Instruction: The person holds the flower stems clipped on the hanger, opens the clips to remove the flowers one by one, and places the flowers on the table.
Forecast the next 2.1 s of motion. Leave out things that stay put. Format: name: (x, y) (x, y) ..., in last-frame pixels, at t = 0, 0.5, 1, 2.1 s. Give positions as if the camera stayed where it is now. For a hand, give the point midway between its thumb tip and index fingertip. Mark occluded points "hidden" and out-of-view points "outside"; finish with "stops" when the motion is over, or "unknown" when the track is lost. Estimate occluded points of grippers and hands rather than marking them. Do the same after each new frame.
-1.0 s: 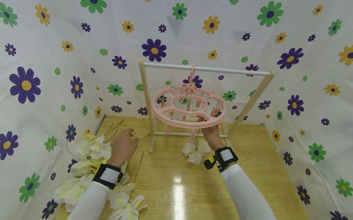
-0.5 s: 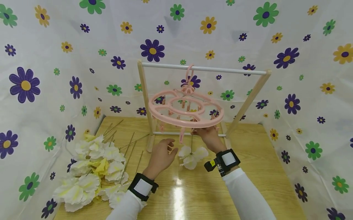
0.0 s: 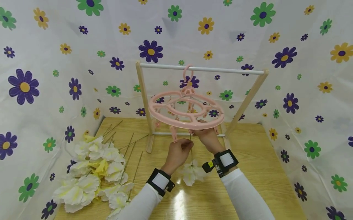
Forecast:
white artificial flower with stem: (192, 170) (189, 175) (166, 189) hidden
left hand: (186, 141) (186, 143) (170, 152) unknown

